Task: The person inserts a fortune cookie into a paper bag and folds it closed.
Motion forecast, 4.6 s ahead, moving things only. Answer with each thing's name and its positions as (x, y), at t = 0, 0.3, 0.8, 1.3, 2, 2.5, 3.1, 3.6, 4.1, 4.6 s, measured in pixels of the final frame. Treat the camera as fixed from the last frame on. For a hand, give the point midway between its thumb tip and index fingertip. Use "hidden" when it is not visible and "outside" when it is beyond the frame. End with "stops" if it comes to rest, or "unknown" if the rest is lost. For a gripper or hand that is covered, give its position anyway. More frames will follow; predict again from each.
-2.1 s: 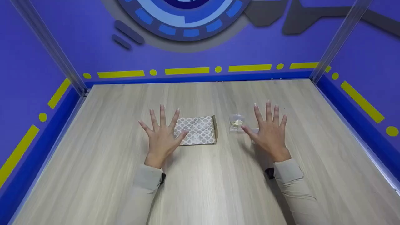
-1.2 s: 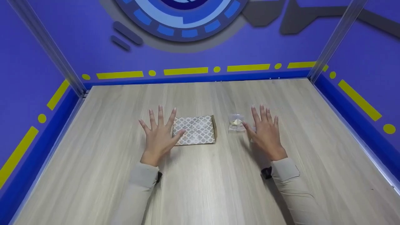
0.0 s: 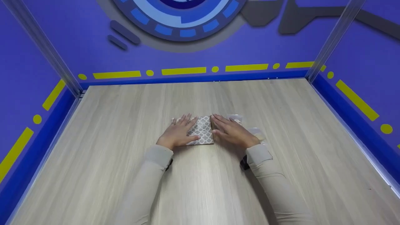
left hand: (201, 129) (205, 130) (207, 134) (204, 138) (203, 136) (202, 138) (202, 138) (202, 138) (202, 137) (205, 136)
right hand: (215, 127) (214, 128) (214, 133) (212, 137) stops

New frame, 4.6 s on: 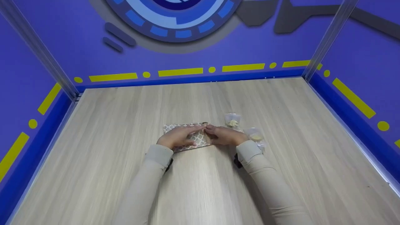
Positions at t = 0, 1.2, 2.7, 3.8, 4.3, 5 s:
right hand: (209, 137) (209, 137) (215, 128) (239, 122) (236, 126) (237, 123)

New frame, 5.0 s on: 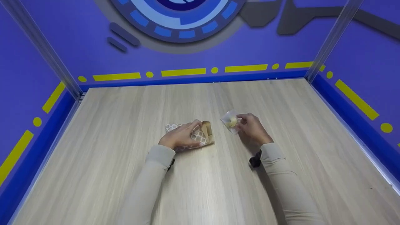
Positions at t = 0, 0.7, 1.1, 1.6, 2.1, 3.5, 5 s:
fortune cookie in clear wrapper: (232, 122) (230, 120) (229, 120) (225, 121) (220, 125) (210, 131) hidden
right hand: (239, 123) (240, 118) (239, 118) (235, 119) (230, 121) (216, 128) (207, 132)

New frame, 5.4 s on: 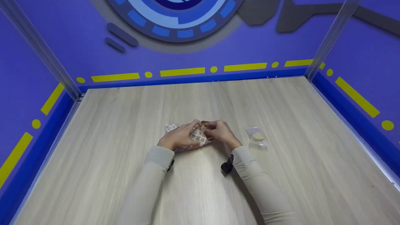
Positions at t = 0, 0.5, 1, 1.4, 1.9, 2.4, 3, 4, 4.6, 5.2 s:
right hand: (205, 131) (212, 126) (212, 119) (209, 119) (204, 120) (209, 119) (217, 118) (239, 120) (255, 126) (262, 133)

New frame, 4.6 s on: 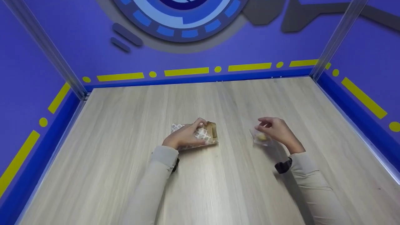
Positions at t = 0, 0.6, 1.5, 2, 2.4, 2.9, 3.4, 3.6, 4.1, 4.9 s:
fortune cookie in clear wrapper: (262, 136) (261, 136) (257, 133) (256, 130) (254, 129) (249, 127) (242, 124) (236, 123) (227, 123) (218, 128)
right hand: (259, 126) (266, 134) (261, 133) (263, 132) (261, 129) (261, 123) (254, 120) (249, 119) (238, 119) (230, 123)

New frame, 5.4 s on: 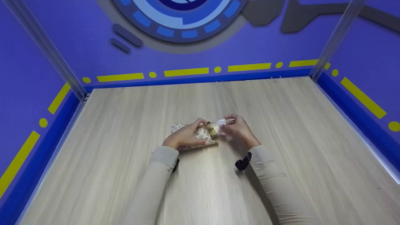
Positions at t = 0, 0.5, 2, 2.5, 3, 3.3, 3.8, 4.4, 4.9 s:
right hand: (225, 125) (220, 127) (216, 128) (215, 129) stops

